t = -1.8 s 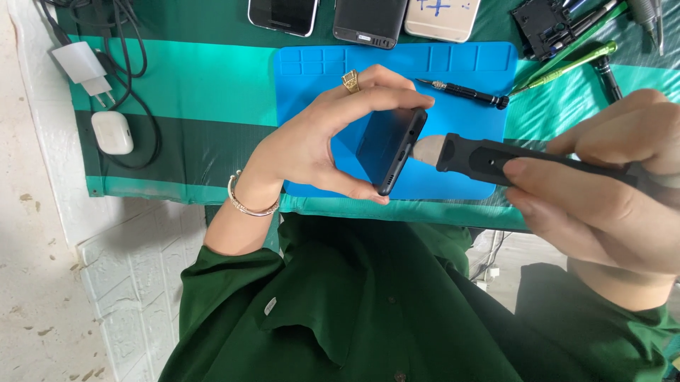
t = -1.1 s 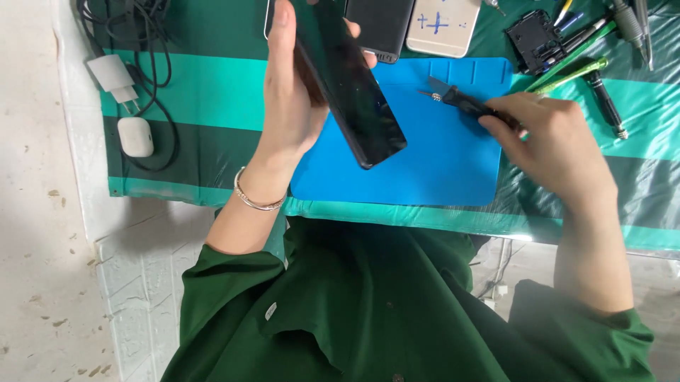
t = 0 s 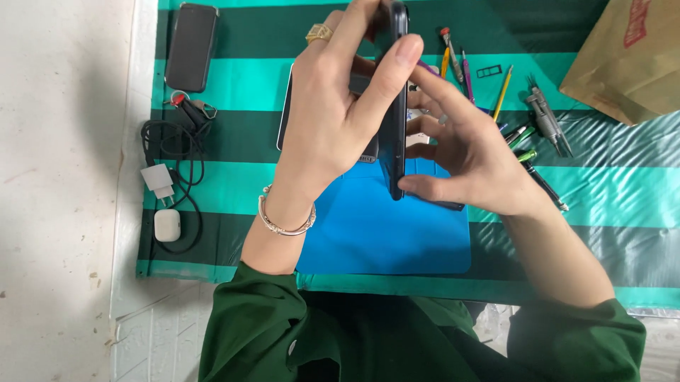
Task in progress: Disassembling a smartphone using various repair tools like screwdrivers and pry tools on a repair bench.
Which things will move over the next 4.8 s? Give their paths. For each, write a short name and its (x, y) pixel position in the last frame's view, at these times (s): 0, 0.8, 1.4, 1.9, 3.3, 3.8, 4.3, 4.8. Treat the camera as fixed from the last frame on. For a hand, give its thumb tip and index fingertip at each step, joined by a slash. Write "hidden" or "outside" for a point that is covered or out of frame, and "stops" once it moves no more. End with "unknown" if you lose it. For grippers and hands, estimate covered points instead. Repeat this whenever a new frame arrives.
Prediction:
dark blue smartphone with loose screen: (396, 101) (385, 100) (426, 118) (471, 153) (491, 194) (496, 201) (521, 199) (529, 204)
left hand: (410, 56)/(403, 15) (381, 51)/outside (357, 28)/(390, 6) (387, 37)/(449, 25) (395, 79)/(466, 50) (395, 93)/(454, 57) (424, 102)/(460, 58) (433, 101)/(475, 61)
right hand: (403, 186)/(407, 65) (417, 185)/(431, 68) (507, 210)/(518, 149) (618, 167)/(546, 153) unknown

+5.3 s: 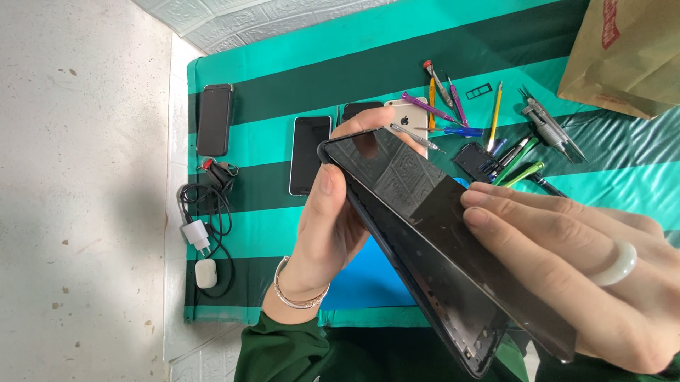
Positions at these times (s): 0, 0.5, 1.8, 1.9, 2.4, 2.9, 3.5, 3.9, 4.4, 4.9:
dark blue smartphone with loose screen: (438, 242) (437, 243) (428, 232) (428, 233) (430, 229) (448, 232) (451, 239) (435, 243) (394, 182) (390, 184)
left hand: (333, 170)/(390, 122) (333, 173)/(385, 117) (330, 165)/(353, 137) (329, 159)/(357, 135) (341, 132)/(381, 125) (354, 129)/(400, 126) (342, 137)/(399, 126) (331, 145)/(387, 125) (350, 185)/(341, 122) (411, 250)/(385, 161)
right hand: (496, 265)/(475, 208) (504, 270)/(476, 207) (482, 227)/(463, 209) (481, 226)/(460, 211) (505, 261)/(471, 225) (509, 252)/(490, 219) (519, 239)/(499, 218) (511, 262)/(486, 224) (495, 265)/(446, 182) (428, 248)/(403, 132)

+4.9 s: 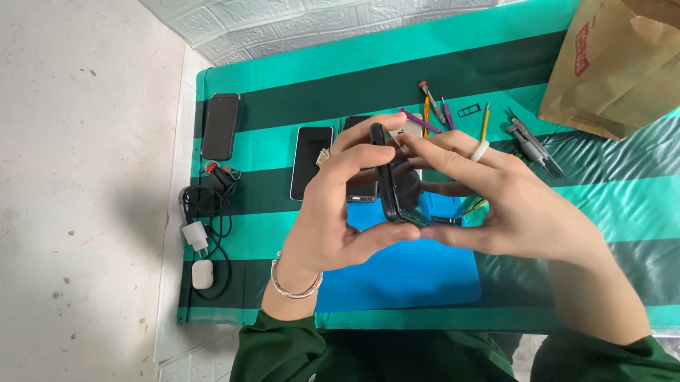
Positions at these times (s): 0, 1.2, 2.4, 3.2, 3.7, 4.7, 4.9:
dark blue smartphone with loose screen: (395, 178) (404, 201) (420, 227) (372, 180) (447, 111) (461, 138) (446, 145)
dark gray smartphone: (360, 164) (360, 164) (360, 164) (360, 164) (360, 164) (329, 178) (312, 198)
left hand: (413, 233)/(394, 154) (425, 256)/(408, 180) (430, 282)/(434, 181) (413, 224)/(395, 149) (338, 171)/(322, 140) (343, 196)/(355, 188) (328, 181)/(329, 172)
right hand: (425, 239)/(406, 135) (419, 244)/(407, 154) (456, 242)/(444, 245) (394, 250)/(386, 132) (450, 139)/(459, 76) (475, 155)/(487, 113) (454, 162)/(459, 125)

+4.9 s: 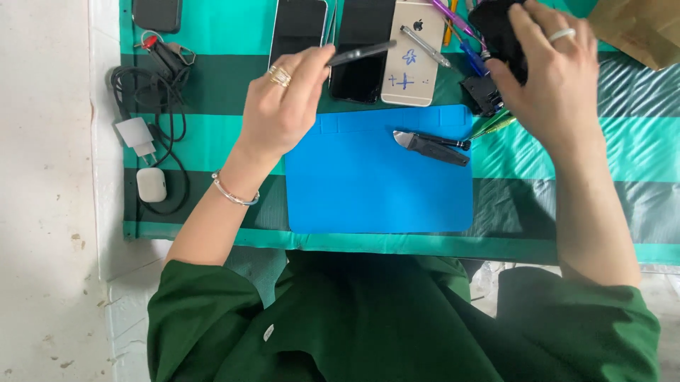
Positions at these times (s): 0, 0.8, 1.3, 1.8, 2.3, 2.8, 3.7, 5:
dark blue smartphone with loose screen: (497, 32) (553, 49) stops
dark gray smartphone: (356, 54) (404, 131) (398, 103) (393, 99) (391, 99) (392, 110) (406, 134) (434, 159)
left hand: (326, 68)/(331, 53) (384, 141)/(391, 65) (399, 102)/(361, 18) (392, 96)/(362, 22) (392, 101)/(363, 37) (406, 121)/(377, 44) (400, 159)/(392, 93) (422, 169)/(407, 70)
right hand: (487, 64)/(512, 6) (418, 125)/(396, 125) (394, 171)/(381, 110) (392, 176)/(384, 112) (391, 184)/(385, 116) (393, 183)/(378, 121) (412, 192)/(437, 121) (423, 213)/(422, 149)

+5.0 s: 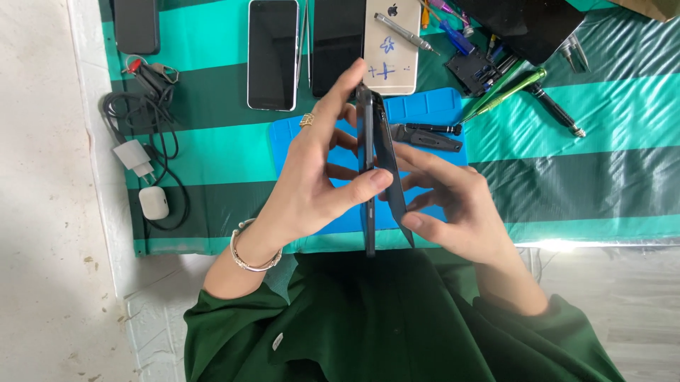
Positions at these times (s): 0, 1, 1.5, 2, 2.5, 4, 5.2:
dark gray smartphone: (377, 168) (400, 187) (386, 180) (383, 154) (381, 165) (362, 173) (358, 166)
left hand: (389, 171)/(361, 70) (420, 227)/(382, 106) (403, 205)/(375, 98) (411, 178)/(378, 82) (383, 184)/(388, 114) (367, 203)/(387, 141) (369, 197)/(373, 146)
right hand: (404, 214)/(397, 146) (423, 240)/(411, 180) (404, 236)/(405, 171) (380, 206)/(381, 196) (462, 267)/(452, 267) (419, 310)/(405, 293) (438, 135)/(443, 112)

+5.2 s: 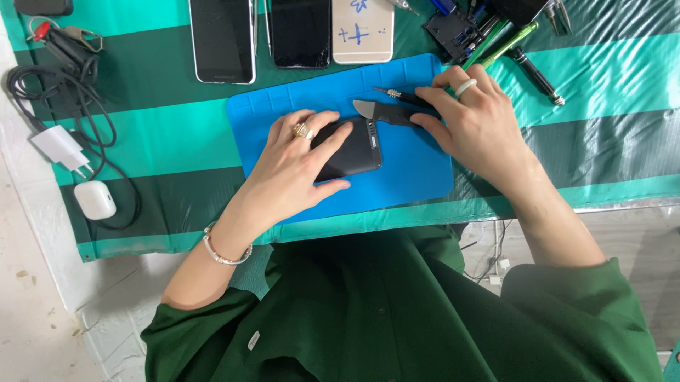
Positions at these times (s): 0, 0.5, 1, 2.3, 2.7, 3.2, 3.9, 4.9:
black precision screwdriver: (412, 99) (462, 114) (433, 192) (408, 116) (398, 112) (418, 104) (453, 89) (437, 245)
left hand: (344, 183)/(347, 127) (387, 138)/(387, 101) (392, 210)/(382, 194) (337, 170)/(334, 127) (339, 170)/(334, 128) (341, 169)/(336, 127) (287, 146)/(273, 111) (427, 263)/(424, 250)
right hand: (416, 111)/(421, 86) (472, 120)/(474, 106) (458, 188)/(443, 169) (405, 127)/(401, 112) (404, 131)/(394, 110) (385, 121)/(402, 120) (452, 99)/(448, 82) (450, 217)/(423, 232)

